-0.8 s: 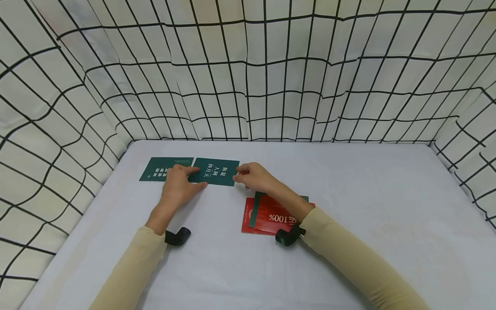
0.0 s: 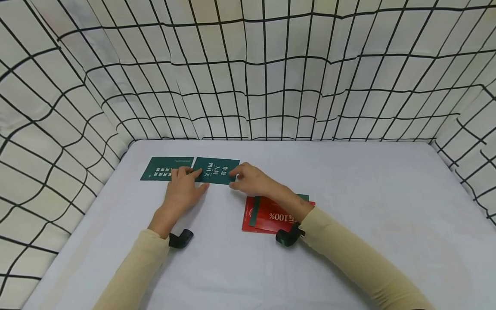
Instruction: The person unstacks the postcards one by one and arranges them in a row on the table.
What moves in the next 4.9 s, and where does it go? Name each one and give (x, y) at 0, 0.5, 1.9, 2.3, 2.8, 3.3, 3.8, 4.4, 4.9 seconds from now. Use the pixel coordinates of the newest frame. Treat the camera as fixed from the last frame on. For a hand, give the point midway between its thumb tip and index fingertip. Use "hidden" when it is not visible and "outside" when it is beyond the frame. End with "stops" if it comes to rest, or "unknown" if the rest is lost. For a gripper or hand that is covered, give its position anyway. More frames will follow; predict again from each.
left hand: (195, 176) (195, 176) (234, 187) (240, 192) (251, 198) (257, 206) (260, 213) stops
right hand: (220, 180) (221, 182) (250, 188) (265, 190) (274, 191) (278, 203) (278, 215) (277, 222) (278, 222)

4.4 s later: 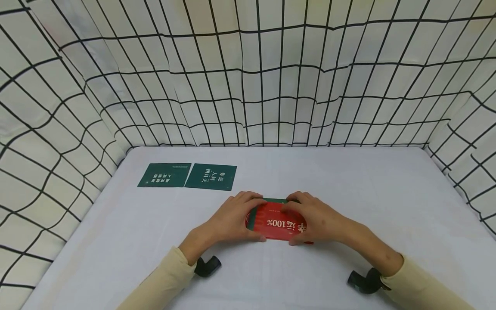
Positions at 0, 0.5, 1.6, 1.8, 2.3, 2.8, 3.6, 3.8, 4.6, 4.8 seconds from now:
red postcard printed with 100%: (283, 221) (284, 220) (282, 219) (283, 218) (282, 215) (278, 205) (275, 199) (274, 198) (272, 195) (271, 193)
left hand: (256, 220) (257, 219) (257, 218) (258, 218) (256, 215) (251, 205) (247, 201) (247, 200) (245, 197) (244, 195)
right hand: (274, 226) (274, 227) (275, 225) (275, 225) (273, 222) (273, 212) (275, 205) (275, 205) (272, 202) (271, 201)

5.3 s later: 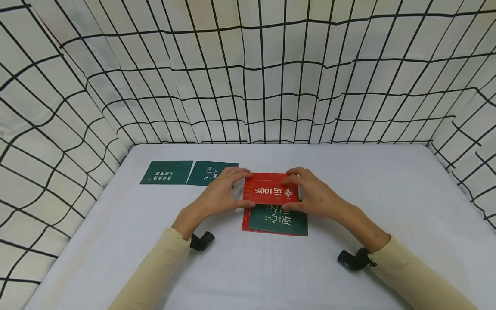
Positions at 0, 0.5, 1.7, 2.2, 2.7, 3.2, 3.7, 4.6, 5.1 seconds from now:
red postcard printed with 100%: (271, 189) (270, 188) (263, 182) stops
left hand: (244, 189) (245, 187) (237, 180) (236, 178) (235, 178) (235, 178) (236, 178) (244, 190) (249, 201)
right hand: (272, 196) (271, 195) (263, 187) (262, 187) (261, 186) (261, 186) (262, 185) (270, 191) (274, 196)

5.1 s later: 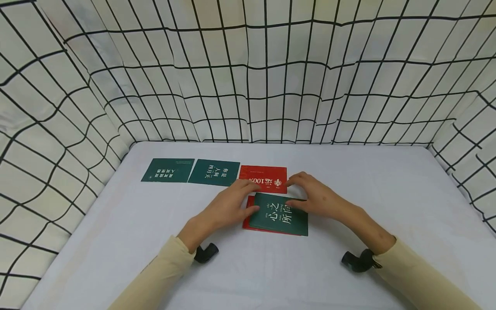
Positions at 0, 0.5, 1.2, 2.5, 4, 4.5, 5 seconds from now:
green postcard with four large characters: (280, 214) (280, 214) (279, 214) (280, 217) (290, 206) (297, 200) (300, 195)
left hand: (250, 200) (256, 210) (256, 215) (257, 217) (267, 207) (269, 201) (270, 196)
right hand: (276, 196) (278, 208) (278, 221) (280, 223) (290, 211) (295, 205) (299, 200)

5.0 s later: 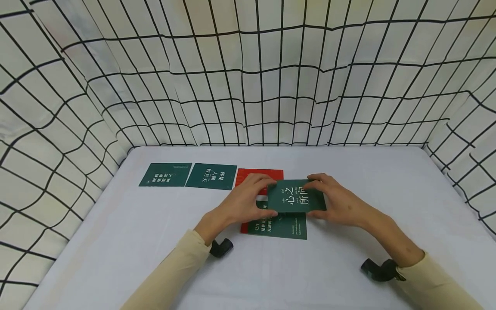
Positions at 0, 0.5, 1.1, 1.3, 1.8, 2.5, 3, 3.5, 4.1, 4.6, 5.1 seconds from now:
green postcard with four large characters: (297, 196) (300, 193) (302, 189) (303, 188) (307, 187) (308, 186) stops
left hand: (266, 198) (269, 195) (272, 191) (273, 191) (274, 189) (276, 187) stops
right hand: (296, 202) (300, 198) (304, 194) (305, 193) (307, 191) (309, 189) (311, 188) stops

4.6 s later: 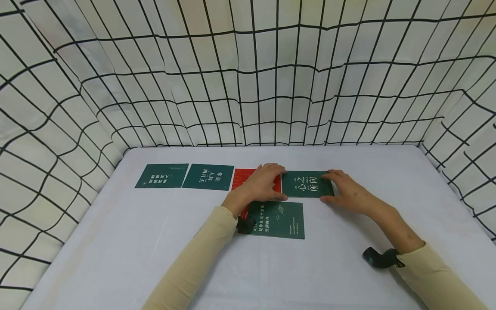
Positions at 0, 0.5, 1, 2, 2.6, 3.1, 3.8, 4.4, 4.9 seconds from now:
left hand: (276, 185) (274, 186) (267, 188) (260, 202) (256, 208) (252, 212) (251, 220) stops

